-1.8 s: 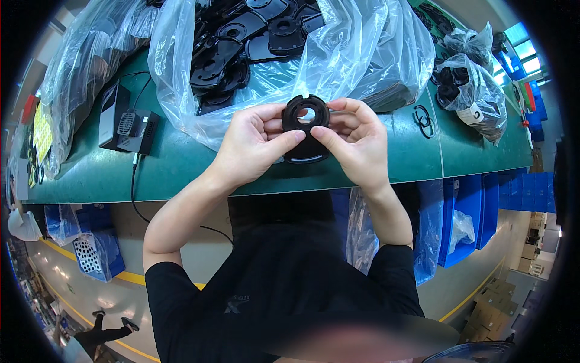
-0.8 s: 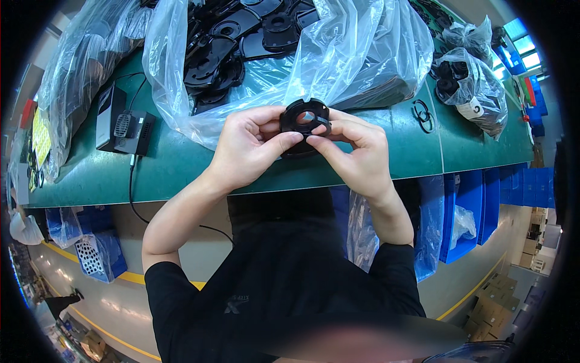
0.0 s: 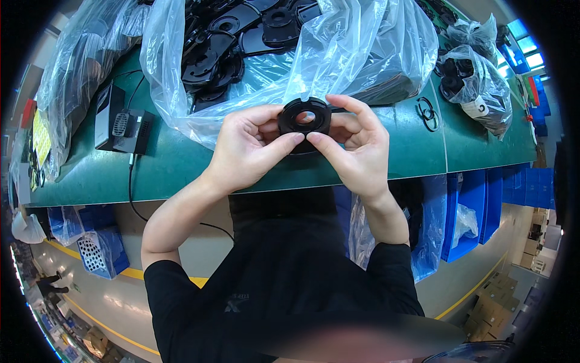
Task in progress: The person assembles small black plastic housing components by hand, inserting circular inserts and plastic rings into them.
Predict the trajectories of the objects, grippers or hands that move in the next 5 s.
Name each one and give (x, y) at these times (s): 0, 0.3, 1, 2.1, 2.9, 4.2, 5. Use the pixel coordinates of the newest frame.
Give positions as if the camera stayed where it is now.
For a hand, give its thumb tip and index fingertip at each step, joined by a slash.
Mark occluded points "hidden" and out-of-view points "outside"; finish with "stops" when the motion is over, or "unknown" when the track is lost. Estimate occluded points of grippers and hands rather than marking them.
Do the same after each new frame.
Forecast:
black plastic housing with insert and ring: (304, 125) (303, 121) (305, 126) (309, 131) (296, 153) (318, 144) (316, 140)
right hand: (314, 136)/(327, 97) (314, 131)/(326, 99) (315, 138)/(316, 127) (329, 123)/(332, 102) (310, 137)/(313, 128) (332, 117)/(326, 101) (323, 133)/(327, 103)

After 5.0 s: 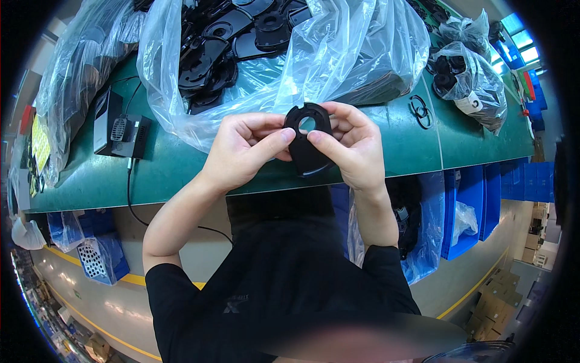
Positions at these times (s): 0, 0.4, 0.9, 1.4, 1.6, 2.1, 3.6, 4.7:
black plastic housing with insert and ring: (309, 140) (306, 156) (335, 208) (388, 251) hidden hidden hidden hidden
black plastic housing plate: hidden hidden hidden hidden hidden hidden (291, 122) (321, 122)
left hand: (291, 128)/(300, 122) (291, 132)/(299, 136) (267, 118)/(283, 106) (249, 111)/(264, 98) (249, 107)/(260, 92) (284, 137)/(293, 120) (254, 116)/(264, 106) (305, 99)/(318, 96)
right hand: (316, 133)/(319, 104) (318, 129)/(308, 120) (343, 211)/(339, 191) (390, 246)/(392, 249) (382, 247)/(388, 250) (383, 230)/(387, 230) (375, 221)/(377, 205) (432, 89)/(435, 93)

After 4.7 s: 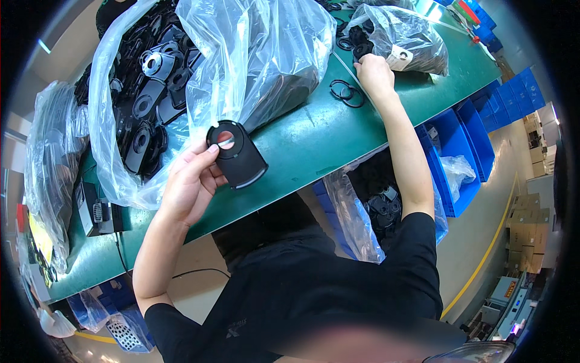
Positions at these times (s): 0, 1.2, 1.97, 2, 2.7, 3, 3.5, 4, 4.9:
black plastic housing plate: (237, 154) (245, 165) (243, 167) (243, 166) (245, 171) (246, 172) (247, 173) stops
black circular insert: (362, 54) (238, 149) (234, 150) (233, 150) (235, 155) (238, 157) (238, 157) (240, 160) (243, 160)
black C-shaped plastic ring: (352, 96) (352, 96) (346, 93) (347, 93) (342, 79) (347, 71) (348, 69) (350, 69) (337, 107)
left hand: (212, 142)/(227, 132) (229, 157)/(243, 145) (224, 156)/(239, 148) (223, 157)/(238, 149) (224, 161)/(240, 154) (227, 162)/(242, 155) (229, 163)/(244, 156) stops
right hand: (357, 65)/(363, 66) (254, 144)/(251, 129) (352, 100)/(358, 90) (349, 100)/(355, 89) (341, 87)/(349, 64) (352, 74)/(352, 61) (353, 69)/(351, 56) (352, 67)/(352, 49) (356, 99)/(342, 106)

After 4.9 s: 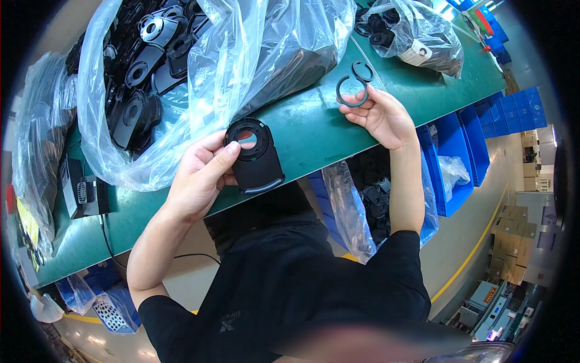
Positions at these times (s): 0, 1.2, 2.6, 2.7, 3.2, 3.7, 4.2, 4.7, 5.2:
black C-shaped plastic ring: (352, 92) (309, 124) (229, 134) (226, 135) (230, 136) (233, 143) (234, 146) (238, 147) (229, 133)
left hand: (237, 143)/(252, 136) (234, 138)/(245, 127) (234, 138)/(249, 122) (233, 138)/(250, 122) (240, 140)/(254, 130) (243, 144)/(254, 136) (237, 144)/(246, 149) (240, 147)/(249, 138) (240, 142)/(247, 127)
right hand: (373, 87)/(357, 92) (314, 138)/(322, 92) (259, 147)/(258, 89) (256, 149)/(259, 92) (257, 149)/(255, 102) (253, 128)/(249, 119) (247, 133)/(244, 124) (247, 131)/(245, 128) (256, 128)/(251, 103)

